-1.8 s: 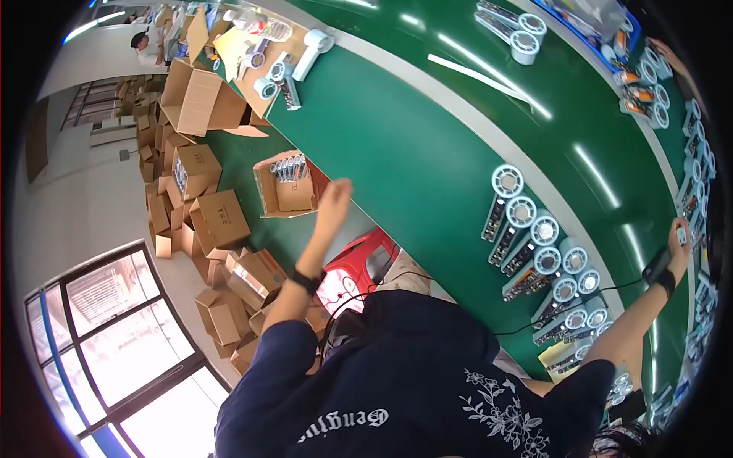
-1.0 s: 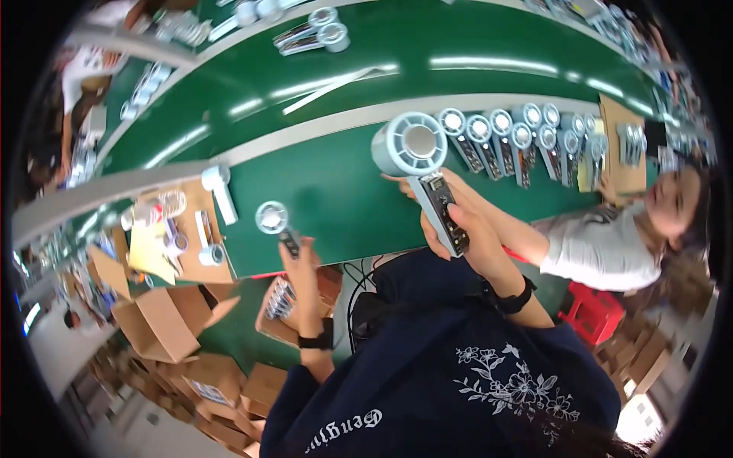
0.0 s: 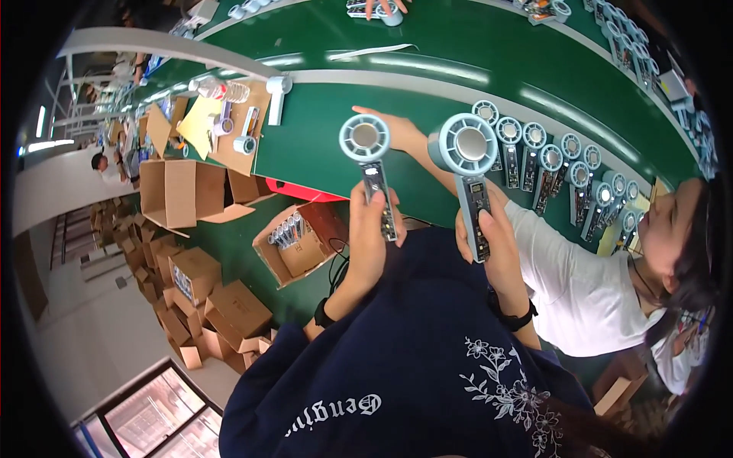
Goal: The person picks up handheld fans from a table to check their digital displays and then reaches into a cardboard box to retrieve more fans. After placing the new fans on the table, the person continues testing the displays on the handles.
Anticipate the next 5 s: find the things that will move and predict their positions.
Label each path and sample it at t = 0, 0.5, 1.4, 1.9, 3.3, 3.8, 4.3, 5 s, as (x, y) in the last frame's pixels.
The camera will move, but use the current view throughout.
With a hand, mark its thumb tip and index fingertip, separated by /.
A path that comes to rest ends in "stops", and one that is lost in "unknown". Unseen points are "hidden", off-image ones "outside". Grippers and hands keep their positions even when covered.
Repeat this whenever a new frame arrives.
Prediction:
light blue handheld fan with exposed circuit board: (468, 172) (441, 171) (422, 194) (477, 181) (534, 171) (517, 154) (517, 162) (535, 185)
light blue handheld fan with exposed circuit board: (370, 164) (350, 185) (345, 218) (414, 166) (475, 168) (452, 147) (450, 161) (465, 166)
light blue handheld fan with loose wires: (246, 135) (246, 135) (249, 131) (283, 146) (353, 141) (353, 141) (309, 132) (278, 134)
light blue handheld fan with exposed circuit board: (277, 95) (277, 95) (277, 95) (277, 95) (272, 95) (294, 95) stops
left hand: (375, 193)/(384, 180) (362, 213)/(370, 194) (262, 139)/(249, 132) (290, 157)/(280, 144) (282, 114)/(265, 106) (291, 114)/(280, 104) (302, 143)/(305, 128) (445, 184)/(468, 180)
right hand: (483, 211)/(461, 194) (459, 210)/(438, 193) (408, 235)/(414, 229) (450, 206)/(449, 206) (517, 186)/(487, 156) (504, 169)/(481, 145) (493, 180)/(464, 152) (485, 193)/(481, 183)

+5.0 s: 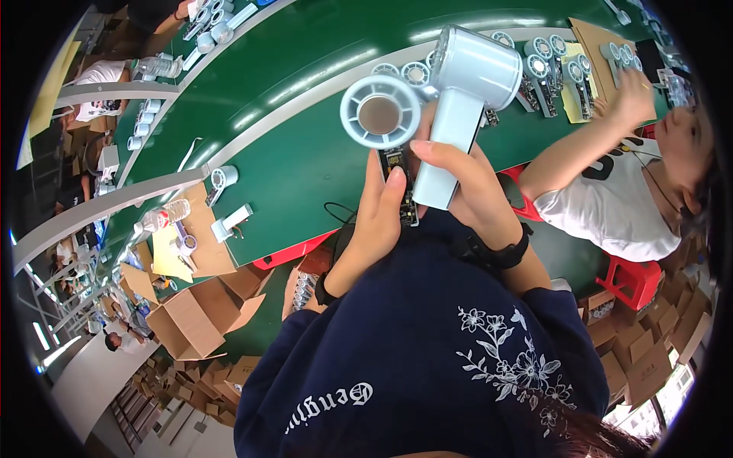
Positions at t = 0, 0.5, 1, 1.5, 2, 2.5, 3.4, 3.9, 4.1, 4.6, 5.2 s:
light blue handheld fan with exposed circuit board: (464, 103) (507, 94) (459, 107) (421, 129) (412, 131) (363, 229) (488, 148) (483, 137) (502, 119) (463, 120) (613, 159)
light blue handheld fan with exposed circuit board: (386, 137) (370, 127) (335, 131) (361, 139) (372, 139) (374, 136) (472, 93) (378, 117) (335, 117) (367, 106) (560, 83)
light blue handheld fan with exposed circuit board: (221, 183) (221, 183) (221, 183) (221, 183) (227, 178) (385, 84) hidden hidden hidden hidden hidden
left hand: (387, 165)/(408, 145) (363, 155)/(392, 152) (349, 164)/(363, 148) (377, 182)/(365, 147) (239, 182)/(217, 164) (354, 61)/(394, 85) (441, 102)/(464, 113) (381, 139)/(402, 122) (332, 143)/(363, 119) (377, 142)/(396, 123) (555, 94)/(555, 107)
right hand: (423, 146)/(415, 140) (474, 118)/(474, 115) (473, 127)/(450, 122) (405, 157)/(404, 156) (385, 176)/(390, 159) (381, 233)/(375, 192) (471, 182)/(478, 143) (445, 168)/(437, 143) (482, 132)/(467, 117) (476, 167)/(448, 133) (625, 200)/(588, 151)

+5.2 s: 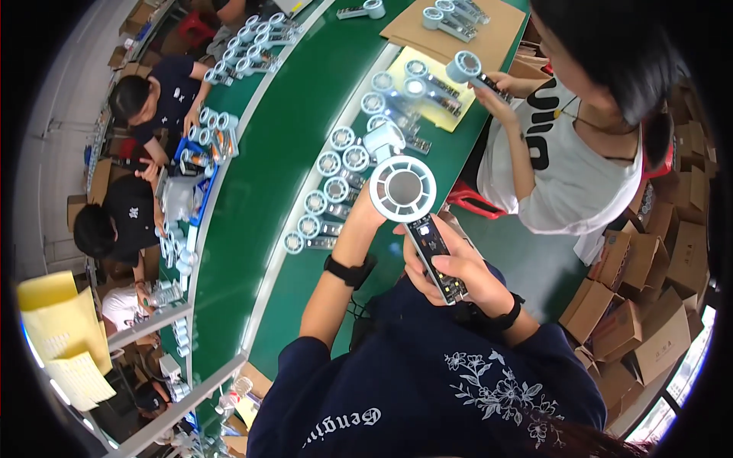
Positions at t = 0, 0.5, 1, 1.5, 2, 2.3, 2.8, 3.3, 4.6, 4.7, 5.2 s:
light blue handheld fan with exposed circuit board: (416, 218) (460, 13) outside (371, 5) (368, 5) (312, 9) (163, 278) (168, 386) (209, 402) stops
light blue handheld fan with exposed circuit board: (384, 143) (416, 44) (424, 48) stops
light blue handheld fan with exposed circuit board: (364, 9) (364, 9) (364, 9) (347, 36) (336, 43) (290, 83) (218, 280) (209, 355) (229, 366) (233, 363) (229, 368)
left hand: (389, 155)/(401, 164) (429, 45)/(430, 50) (390, 42)/(382, 38) (325, 47)/(329, 32) (343, 68)/(341, 70) (299, 117)/(317, 116) (259, 294)/(264, 269) (239, 358)/(239, 333) (264, 365)/(263, 341) (268, 363)/(257, 336) (263, 368)/(255, 339)
right hand: (438, 257)/(397, 230) (480, 87)/(445, 77) (425, 49)/(401, 54) (397, 48)/(382, 53) (393, 44)/(375, 51) (378, 59)/(351, 76) (280, 247)/(273, 239) (243, 342)/(243, 317) (278, 331)/(277, 321) (281, 330)/(279, 320) (281, 326)/(280, 318)

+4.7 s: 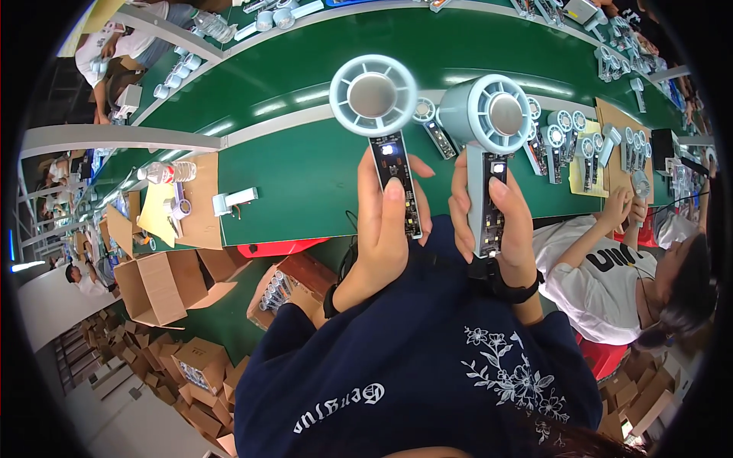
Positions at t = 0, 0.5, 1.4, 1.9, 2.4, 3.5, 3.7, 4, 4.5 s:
light blue handheld fan with exposed circuit board: (490, 149) (488, 147) (482, 151) (479, 147) (390, 144) (401, 141) stops
light blue handheld fan with exposed circuit board: (381, 129) (368, 128) (367, 126) (365, 124) (343, 130) (382, 125) (395, 135) (438, 150) (429, 142)
left hand: (392, 180)/(394, 139) (381, 178)/(385, 138) (374, 174)/(397, 152) (376, 173)/(388, 142) (353, 171)/(369, 151) (376, 165)/(399, 145) (387, 175)/(408, 154) (421, 181)/(441, 157) (423, 166)/(441, 149)
right hand: (499, 176)/(456, 157) (499, 172)/(455, 156) (493, 175)/(452, 162) (478, 183)/(450, 159) (393, 166)/(397, 160) (487, 214)/(484, 206) (493, 228)/(488, 222) (510, 237)/(501, 231) (568, 164)/(558, 152)

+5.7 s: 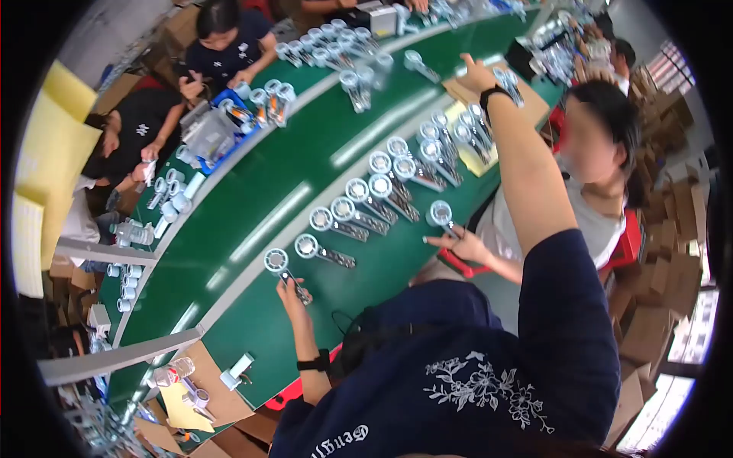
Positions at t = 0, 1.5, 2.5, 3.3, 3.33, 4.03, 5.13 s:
light blue handheld fan with exposed circuit board: (284, 271) (298, 260) stops
light blue handheld fan with exposed circuit board: (381, 69) (381, 69) (355, 48) (333, 70) (334, 68) (437, 19) (476, 97)
light blue handheld fan with exposed circuit board: (419, 64) (419, 64) (377, 55) (351, 52) (350, 47) (461, 23) (495, 109)
left hand: (291, 278)/(289, 274) (338, 156)/(328, 156) (351, 115)/(341, 101) (347, 116)/(338, 117) (347, 116)/(339, 117) (370, 135)/(366, 136) (405, 190)/(402, 177)
right hand: (460, 79)/(464, 57) (443, 120)/(439, 118) (400, 106)/(406, 99) (389, 99)/(387, 91) (389, 96)/(386, 89) (451, 90)/(436, 87) (462, 191)/(443, 170)

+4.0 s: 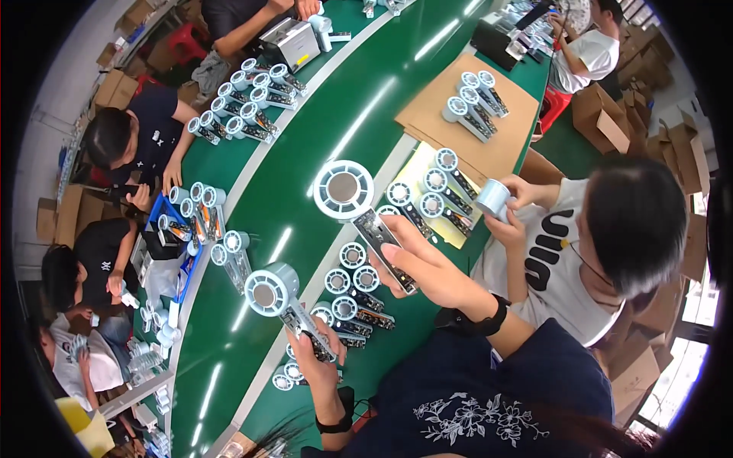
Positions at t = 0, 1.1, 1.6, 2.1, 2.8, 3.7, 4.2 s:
light blue handheld fan with exposed circuit board: (284, 306) outside outside outside outside outside (344, 456)
light blue handheld fan with exposed circuit board: (360, 215) (385, 422) (383, 392) (373, 394) (374, 398) (366, 399) (381, 380)
left hand: (301, 334)/(299, 306) (348, 434)/(345, 407) (353, 422)/(358, 395) (350, 419)/(353, 391) (348, 422)/(356, 394) (341, 416)/(347, 391) (348, 397)/(356, 379)
right hand: (387, 251)/(366, 230) (407, 425)/(388, 389) (405, 405)/(389, 372) (396, 408)/(377, 374) (395, 407)/(374, 375) (388, 410)/(367, 378) (395, 385)/(380, 371)

